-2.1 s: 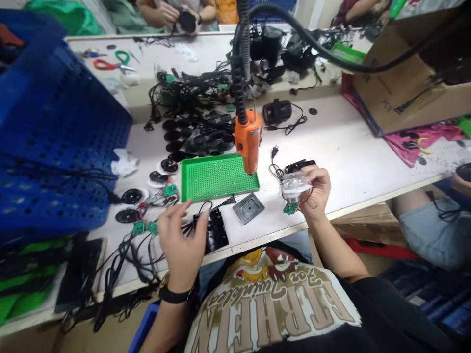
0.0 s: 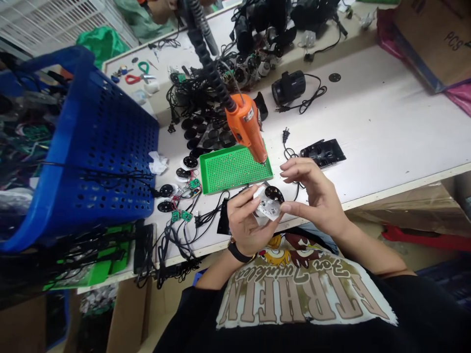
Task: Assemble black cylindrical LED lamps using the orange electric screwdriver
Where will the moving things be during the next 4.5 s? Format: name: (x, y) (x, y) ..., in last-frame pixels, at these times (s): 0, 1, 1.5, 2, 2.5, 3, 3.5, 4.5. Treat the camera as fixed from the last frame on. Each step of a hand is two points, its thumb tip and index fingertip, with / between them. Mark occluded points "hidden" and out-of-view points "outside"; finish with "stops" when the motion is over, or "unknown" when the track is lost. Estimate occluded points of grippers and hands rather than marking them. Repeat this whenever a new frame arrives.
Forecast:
white LED module with circuit board and cord: (268, 207) (274, 204) (269, 209) (258, 204) (261, 209) (265, 214) (261, 212) (263, 215)
black perforated pattern disc: (274, 195) (273, 194) (267, 201) (258, 196) (260, 202) (265, 209) (261, 206) (263, 210)
left hand: (285, 213)/(256, 201) (258, 204)/(285, 193) (251, 213)/(289, 195) (239, 202)/(269, 191) (250, 204)/(269, 202) (256, 214)/(271, 207) (256, 210)/(265, 205) (255, 217)/(263, 206)
right hand: (277, 207)/(283, 177) (278, 197)/(277, 172) (268, 203)/(267, 178) (279, 189)/(279, 177) (296, 206)/(292, 204) (294, 202)/(291, 202) (296, 202)/(292, 199) (357, 116)/(364, 110)

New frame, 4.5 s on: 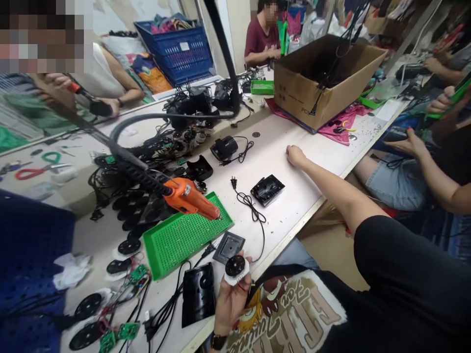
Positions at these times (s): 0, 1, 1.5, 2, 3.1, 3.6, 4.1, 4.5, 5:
left hand: (227, 279)/(234, 261) (227, 281)/(239, 257) (229, 282)/(244, 258) (229, 283)/(245, 258) (229, 283)/(245, 253) (230, 281)/(248, 253) (233, 284)/(248, 256) stops
right hand: (282, 156)/(284, 151) (291, 179)/(292, 176) (295, 195)/(288, 195) (284, 223)/(276, 223) (275, 229)/(265, 230) (277, 227)/(272, 230) (244, 222)/(240, 223) (255, 222)/(254, 222) (272, 231)/(271, 236)

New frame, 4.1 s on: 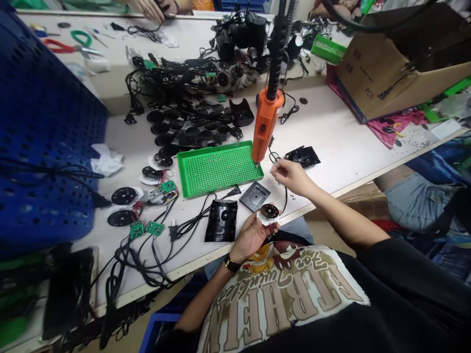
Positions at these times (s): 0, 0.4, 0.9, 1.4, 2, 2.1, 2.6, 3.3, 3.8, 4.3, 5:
white LED module with circuit board and cord: (268, 217) (266, 217) (268, 217) (269, 216) (266, 216) (268, 215) (267, 214) (268, 219) (268, 217) (263, 213) (254, 204)
black perforated pattern disc: (269, 211) (268, 211) (269, 211) (270, 211) (266, 210) (268, 210) (266, 208) (269, 213) (270, 213) (266, 210) (252, 199)
left hand: (262, 219)/(273, 206) (260, 219)/(272, 206) (261, 218)/(273, 207) (263, 218)/(274, 206) (259, 217)/(269, 206) (262, 217)/(270, 206) (263, 215)/(268, 205) (262, 223)/(271, 212) (261, 223)/(273, 206) (258, 222)/(270, 205) (243, 204)/(259, 200)
right hand: (274, 176)/(270, 176) (283, 181)/(281, 181) (291, 196)/(289, 199) (295, 181)/(294, 183) (270, 154)/(266, 153) (288, 160)/(284, 159) (355, 169)/(357, 171) (268, 163)/(266, 153) (265, 169)/(267, 161) (258, 159)/(259, 153) (275, 203)/(264, 194)

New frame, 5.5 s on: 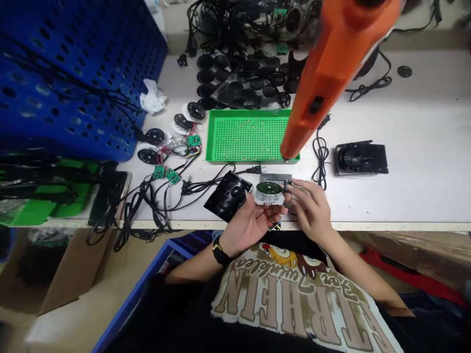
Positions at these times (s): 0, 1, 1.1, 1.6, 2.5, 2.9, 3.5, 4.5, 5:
white LED module with circuit board and cord: (269, 195) (267, 238) (268, 238) (269, 227) (272, 221) (269, 209) (269, 202) (398, 202) (432, 207)
black perforated pattern disc: (269, 187) (266, 228) (268, 228) (273, 222) (271, 210) (271, 200) (270, 194) (398, 185) (439, 188)
black curved lamp housing half: (227, 196) (227, 196) (227, 196) (227, 196) (227, 196) (227, 196) (227, 196) (231, 193) (206, 198)
left hand: (251, 191)/(279, 190) (250, 242)/(285, 214) (251, 242)/(285, 214) (257, 231)/(280, 205) (256, 214)/(286, 205) (254, 203)/(275, 192) (253, 200)/(276, 187) (226, 188)/(222, 182) (202, 186)/(206, 184)
right hand: (294, 201)/(286, 186) (273, 235)/(275, 206) (274, 236)/(277, 205) (276, 238)/(281, 209) (266, 216)/(264, 181) (271, 226)/(273, 188) (282, 211)/(286, 208) (392, 200)/(387, 197) (426, 208)/(410, 203)

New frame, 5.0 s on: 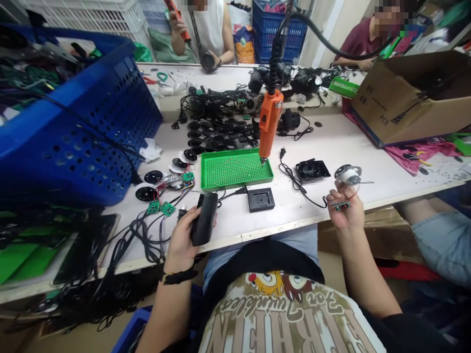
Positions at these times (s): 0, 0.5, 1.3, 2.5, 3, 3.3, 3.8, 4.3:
white LED module with circuit board and cord: (348, 181) (338, 189) (292, 181) (262, 201) (263, 197) (261, 196) (265, 197) (265, 197)
black perforated pattern disc: (345, 171) (332, 182) (291, 173) (264, 198) (265, 192) stops
black curved lamp housing half: (205, 218) (211, 210) (231, 214) (225, 214) stops
orange electric screwdriver: (270, 123) (270, 123) (270, 123) (270, 123) (283, 132) (306, 144) (309, 147) (305, 147)
left hand: (201, 208)/(202, 209) (199, 207)/(206, 201) (223, 207)/(221, 201) (256, 209)/(257, 193) (247, 208)/(251, 194) (259, 202)/(257, 187) (270, 201)/(265, 186) (269, 200)/(266, 187)
right hand: (344, 181)/(341, 185) (336, 194)/(336, 197) (298, 184)/(303, 186) (278, 184)/(278, 176) (278, 136)/(271, 125) (286, 157)/(285, 142) (275, 155)/(282, 143) (273, 156)/(278, 144)

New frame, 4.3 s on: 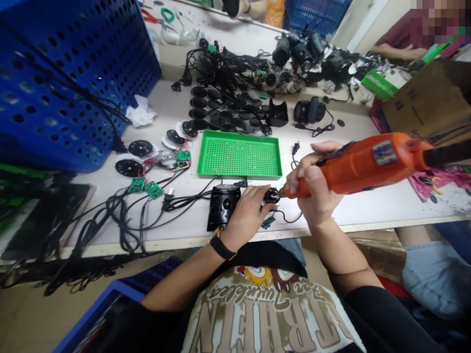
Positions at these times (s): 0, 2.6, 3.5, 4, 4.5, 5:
black perforated pattern disc: (272, 195) (262, 216) (267, 220) (267, 224) (268, 220) (271, 217)
orange electric screwdriver: (357, 167) hidden (333, 206) (339, 219) (355, 210) (373, 213)
left hand: (274, 203)/(274, 188) (262, 220)/(263, 211) (272, 224)/(270, 210) (277, 237)/(270, 213) (276, 240)/(266, 207) (278, 231)/(270, 209)

